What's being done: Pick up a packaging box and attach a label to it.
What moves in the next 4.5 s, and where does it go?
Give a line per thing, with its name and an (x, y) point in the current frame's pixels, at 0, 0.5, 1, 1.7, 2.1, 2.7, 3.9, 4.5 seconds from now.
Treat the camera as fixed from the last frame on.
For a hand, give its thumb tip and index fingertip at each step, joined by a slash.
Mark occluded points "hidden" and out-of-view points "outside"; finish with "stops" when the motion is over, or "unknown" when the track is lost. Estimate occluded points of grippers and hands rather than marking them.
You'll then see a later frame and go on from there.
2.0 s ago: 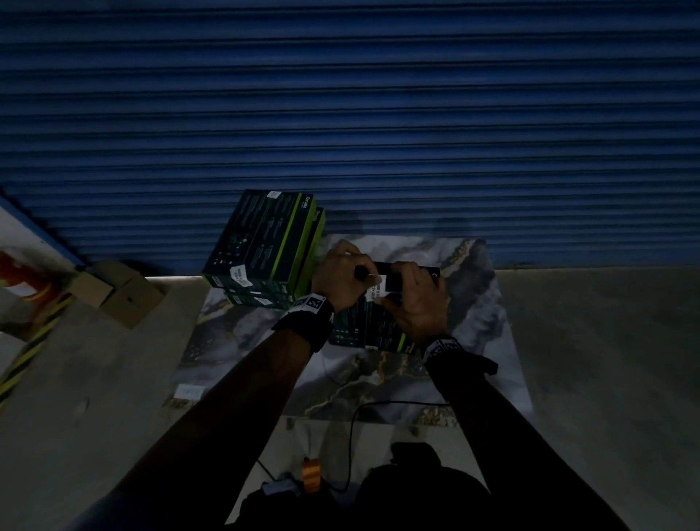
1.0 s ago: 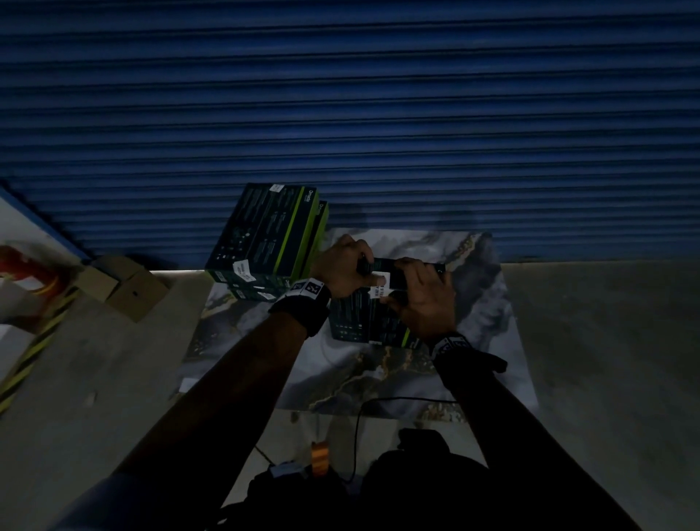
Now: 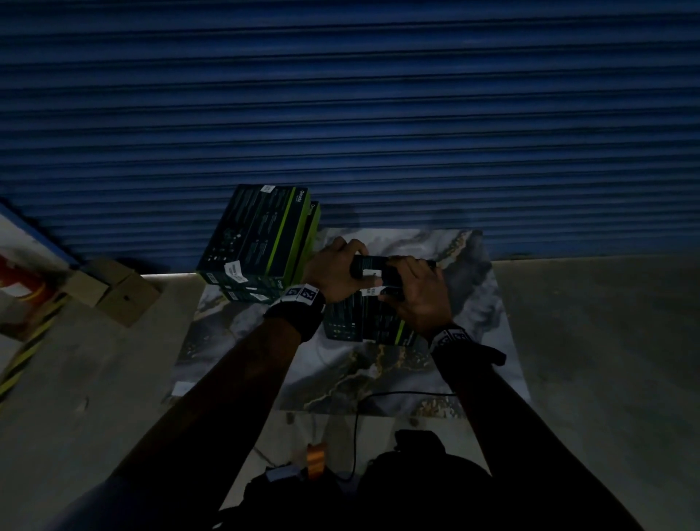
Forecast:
left hand: (379, 280)/(364, 256) (375, 287)/(363, 252) (375, 284)/(362, 253) (375, 291)/(362, 253) (375, 282)/(362, 250) (364, 284)/(362, 251) stops
right hand: (381, 295)/(390, 264) (381, 282)/(387, 264) (382, 287)/(389, 264) (389, 296)/(390, 259) (387, 281)/(390, 257) (378, 279)/(386, 259) (381, 289)/(382, 264) (379, 282)/(383, 267)

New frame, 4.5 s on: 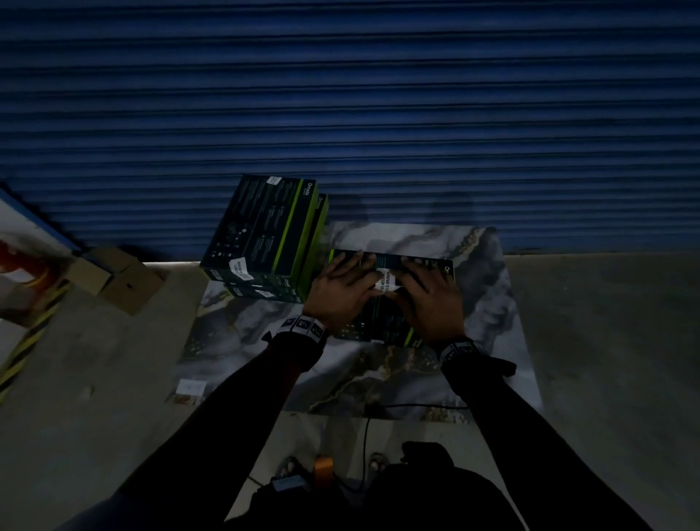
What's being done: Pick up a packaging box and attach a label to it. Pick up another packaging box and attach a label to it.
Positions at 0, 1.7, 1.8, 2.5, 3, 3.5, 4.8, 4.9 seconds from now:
dark green packaging box: (386, 301) (387, 293) (390, 293) (435, 261) (468, 260) (459, 264) (475, 268) (475, 268)
white printed label: (386, 280) (385, 272) (392, 270) (491, 270) (493, 293) hidden (479, 307) (479, 307)
left hand: (377, 286)/(376, 271) (351, 291)/(355, 250) (357, 293)/(355, 253) (417, 294)/(405, 268) (464, 310)/(451, 285) (452, 314)/(444, 278) (276, 279)/(278, 269) (248, 270)/(250, 260)
right hand: (393, 288)/(398, 271) (388, 287)/(402, 260) (393, 285)/(410, 259) (482, 269)/(499, 273) (495, 288)/(488, 290) (481, 296)/(512, 286) (307, 279)/(315, 279) (285, 273)/(298, 267)

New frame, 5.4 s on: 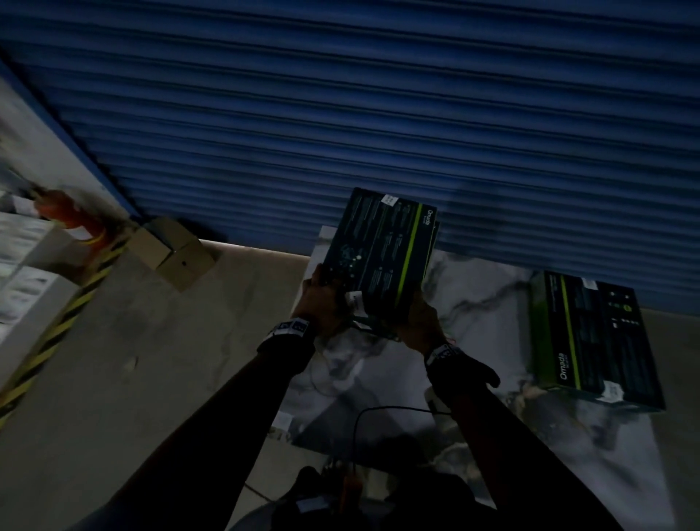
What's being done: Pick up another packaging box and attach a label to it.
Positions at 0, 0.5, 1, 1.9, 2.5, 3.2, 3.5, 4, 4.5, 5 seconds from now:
dark green packaging box: (380, 256) (423, 260) (530, 280) (526, 386) (530, 384) (510, 373) (511, 373) (512, 375) (515, 377) (519, 379)
white printed label: (355, 302) (414, 285) (562, 312) (572, 401) (586, 427) (580, 392) (575, 384) (576, 385) (577, 389) (586, 392)
left hand: (349, 308)/(344, 278) (408, 316)/(401, 266) (572, 389)/(539, 303) (582, 491)/(560, 413) (538, 446)/(570, 390) (526, 395)/(545, 357) (556, 398)/(556, 357) (566, 402)/(572, 364) (598, 400)/(584, 368) (590, 385)/(591, 387)
right hand: (380, 318)/(419, 283) (435, 307)/(463, 271) (598, 311)/(639, 266) (560, 448)/(566, 351) (602, 462)/(585, 389) (580, 407)/(581, 370) (592, 385)/(590, 361) (587, 387)/(589, 371) stops

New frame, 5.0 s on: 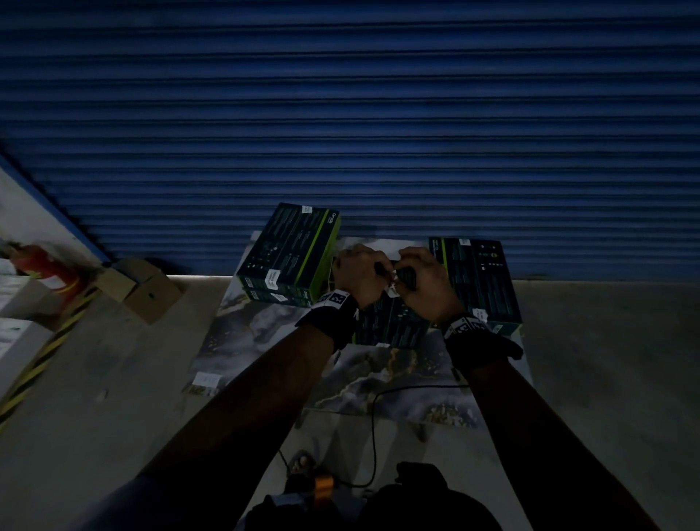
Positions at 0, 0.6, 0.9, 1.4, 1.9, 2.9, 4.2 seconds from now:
left hand: (388, 274)/(393, 277) (382, 275)/(389, 269) (387, 279)/(392, 275) (389, 291)/(394, 281) (383, 286)/(387, 288) (375, 282)/(381, 282) (387, 254)/(385, 257)
right hand: (397, 283)/(395, 270) (403, 298)/(394, 265) (410, 297)/(394, 264) (412, 294)/(397, 261) (413, 289)/(397, 261) (396, 298)/(397, 256) (389, 288)/(398, 252)

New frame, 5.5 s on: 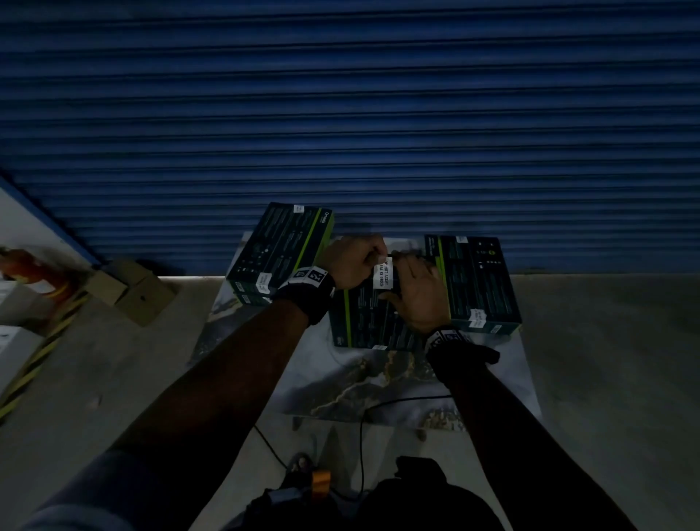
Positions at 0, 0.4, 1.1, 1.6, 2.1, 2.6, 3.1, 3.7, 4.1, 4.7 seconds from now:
left hand: (379, 255)/(381, 257) (379, 255)/(382, 257) (385, 259)/(385, 259) (385, 259)/(382, 259) (388, 261)/(383, 259) (394, 277)/(381, 261) (394, 280)/(384, 261) (378, 284)/(381, 275) (377, 288)/(376, 264) (370, 291)/(379, 264)

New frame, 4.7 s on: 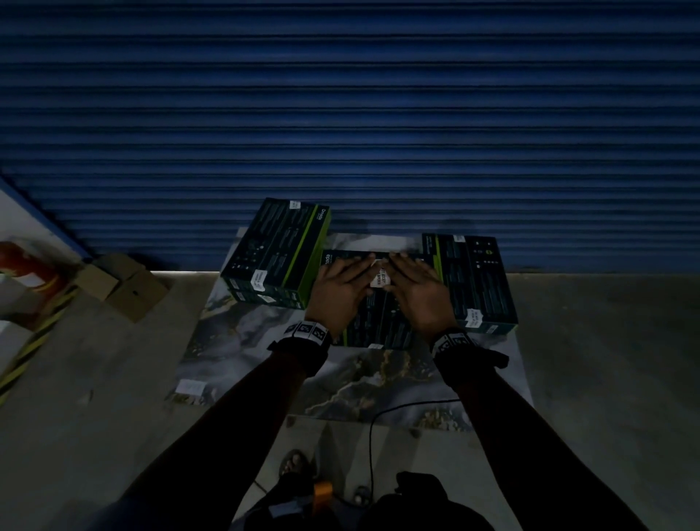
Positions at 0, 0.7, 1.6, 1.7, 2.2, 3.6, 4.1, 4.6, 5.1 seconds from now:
left hand: (369, 291)/(377, 264) (377, 283)/(378, 263) (378, 281)/(378, 261) (376, 284)/(377, 262) (383, 268)/(373, 256) (382, 274)/(361, 266) (377, 263)/(359, 264) (378, 277)/(362, 269) (372, 268)/(358, 269)
right hand: (386, 284)/(388, 263) (390, 283)/(390, 261) (389, 277)/(389, 259) (388, 285)/(389, 261) (387, 267)/(393, 253) (384, 273)/(398, 268) (388, 262)/(401, 267) (381, 276)/(399, 271) (386, 267)/(401, 273)

